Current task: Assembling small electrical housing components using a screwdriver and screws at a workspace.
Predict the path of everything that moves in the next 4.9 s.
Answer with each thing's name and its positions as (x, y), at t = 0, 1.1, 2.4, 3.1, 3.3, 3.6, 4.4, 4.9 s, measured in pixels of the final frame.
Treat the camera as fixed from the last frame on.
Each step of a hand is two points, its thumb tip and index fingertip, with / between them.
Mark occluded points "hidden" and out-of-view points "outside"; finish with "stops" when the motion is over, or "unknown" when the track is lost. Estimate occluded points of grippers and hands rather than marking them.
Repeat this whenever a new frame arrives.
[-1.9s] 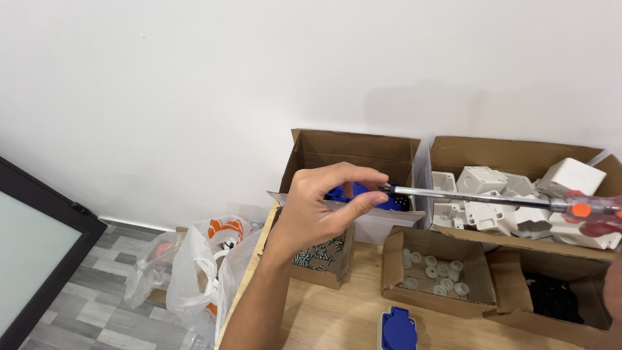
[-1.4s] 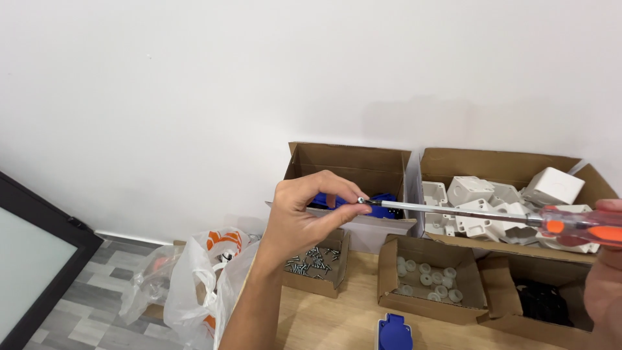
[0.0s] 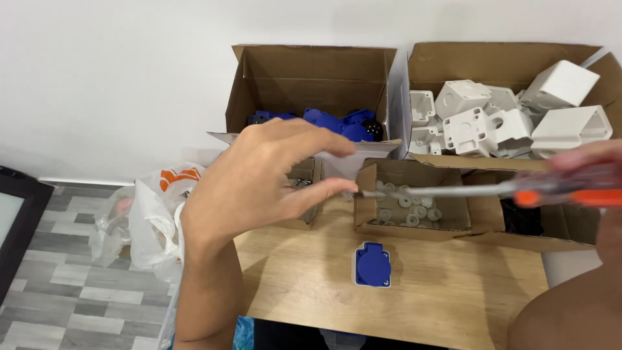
screwdriver with clear orange handle: (515, 191) (386, 218) (425, 226) (421, 224) (422, 221) (419, 220) (425, 227) (424, 231)
white socket housing with blue lid: (372, 265) (372, 265) (395, 268) stops
small silver screw: (349, 194) (359, 247) hidden hidden hidden hidden hidden hidden
left hand: (354, 190)/(349, 156) (343, 165)/(353, 153) (397, 296)/(411, 243) (396, 297)/(409, 241) (395, 298)/(403, 248) (395, 298)/(407, 242) (394, 298)/(399, 251) (395, 298)/(406, 246)
right hand: (613, 207)/(532, 168) (394, 230)/(385, 177) (446, 234)/(418, 194) (444, 231)/(414, 184) (423, 234)/(426, 184) (419, 242)/(407, 186) (435, 242)/(407, 193) (408, 256)/(406, 202)

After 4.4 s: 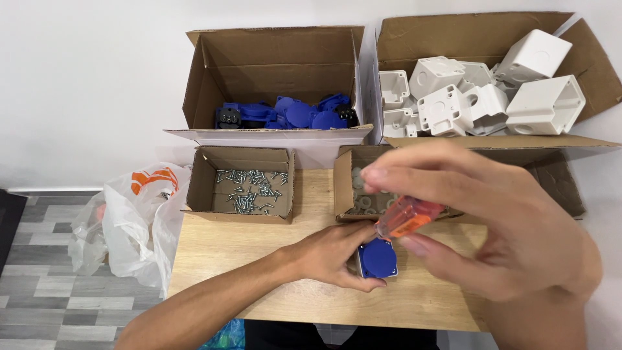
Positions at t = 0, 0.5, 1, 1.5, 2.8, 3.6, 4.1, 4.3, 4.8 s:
screwdriver with clear orange handle: (397, 221) (397, 223) (393, 207) (392, 206) (390, 220) (398, 225) (393, 218) (393, 215) (392, 224)
left hand: (379, 287)/(382, 239) (380, 288)/(389, 233) (378, 288)/(387, 232) (380, 287)/(390, 231) (380, 287)/(393, 229) (379, 288)/(389, 235) (378, 287)/(386, 234) (379, 288)/(380, 241) (378, 288)/(387, 235)
right hand: (408, 235)/(375, 185) (383, 250)/(376, 194) (380, 223)/(381, 178) (417, 203)/(384, 156) (381, 242)/(369, 186) (389, 249)/(370, 193) (412, 226)/(382, 186) (382, 241)/(382, 186) (409, 233)/(389, 187)

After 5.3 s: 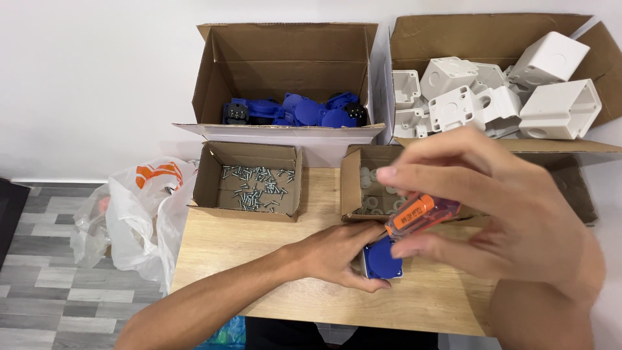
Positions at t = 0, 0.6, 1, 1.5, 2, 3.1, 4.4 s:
screwdriver with clear orange handle: (406, 218) (410, 228) (405, 222) (408, 225) (481, 226) (305, 173) hidden
small silver screw: hidden hidden hidden hidden hidden (263, 177) (351, 215)
left hand: (384, 289)/(392, 238) (384, 289)/(395, 237) (385, 288)/(394, 240) (386, 292)/(396, 234) (384, 294)/(401, 236) (380, 292)/(397, 237) (350, 239)/(355, 216)
right hand: (401, 250)/(391, 180) (416, 248)/(413, 196) (383, 244)/(387, 196) (415, 244)/(398, 197) (481, 206)/(485, 219) (313, 186)/(313, 175) unknown

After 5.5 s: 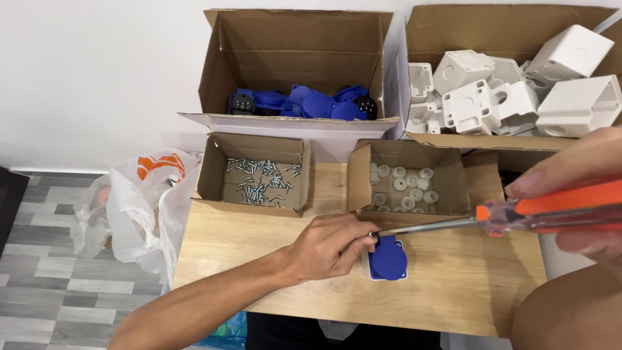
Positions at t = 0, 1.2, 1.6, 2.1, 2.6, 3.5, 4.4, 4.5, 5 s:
screwdriver with clear orange handle: (496, 219) (479, 272) (459, 259) (458, 263) (456, 273) (460, 265) (443, 280) (438, 281) (449, 282)
white socket housing with blue lid: (387, 259) (374, 258) stops
small silver screw: (371, 234) (401, 272) (399, 261) hidden hidden hidden hidden hidden hidden
left hand: (372, 240)/(376, 232) (397, 275)/(395, 251) (395, 274)/(399, 249) (395, 269)/(401, 258) (393, 271)/(399, 258) stops
right hand: (565, 232)/(532, 176) (497, 324)/(507, 246) (473, 298)/(460, 237) (476, 291)/(460, 249) (460, 333)/(443, 238) (473, 301)/(457, 237) (449, 308)/(453, 272) (449, 310)/(451, 276) (444, 319)/(447, 279)

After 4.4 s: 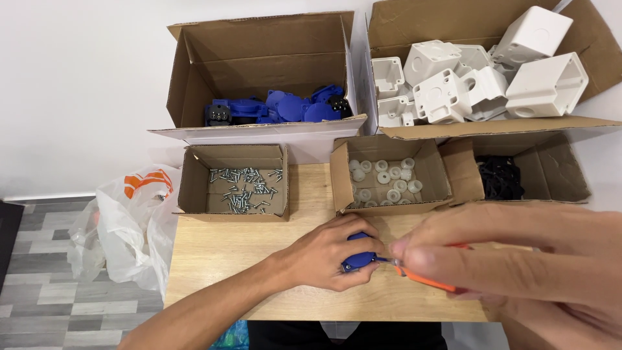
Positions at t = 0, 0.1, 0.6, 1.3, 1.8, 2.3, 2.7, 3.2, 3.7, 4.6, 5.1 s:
screwdriver with clear orange handle: (412, 270) (408, 271) (417, 271) (411, 264) (408, 259) (400, 257) (410, 268) (405, 259) (395, 259) (413, 272) (403, 269)
right hand: (423, 297)/(417, 261) (422, 299)/(416, 265) (418, 308)/(410, 269) (421, 297)/(413, 260) (425, 293)/(423, 253) (421, 289)/(405, 249) (421, 313)/(400, 246) (421, 300)/(412, 268) (427, 281)/(406, 259) (415, 305)/(397, 251) (441, 304)/(412, 263)

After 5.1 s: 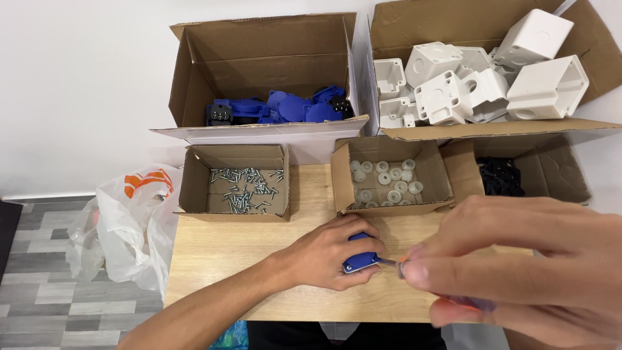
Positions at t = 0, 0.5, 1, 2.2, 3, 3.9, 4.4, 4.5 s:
screwdriver with clear orange handle: (404, 269) (400, 272) (410, 249) (396, 258) (399, 260) (413, 254) (401, 263) (397, 264)
right hand: (442, 305)/(414, 264) (418, 292)/(402, 268) (435, 273)/(392, 219) (424, 298)/(406, 264) (429, 284)/(407, 263) (417, 283)/(400, 271) (388, 257)/(403, 233) (374, 258)/(387, 227)

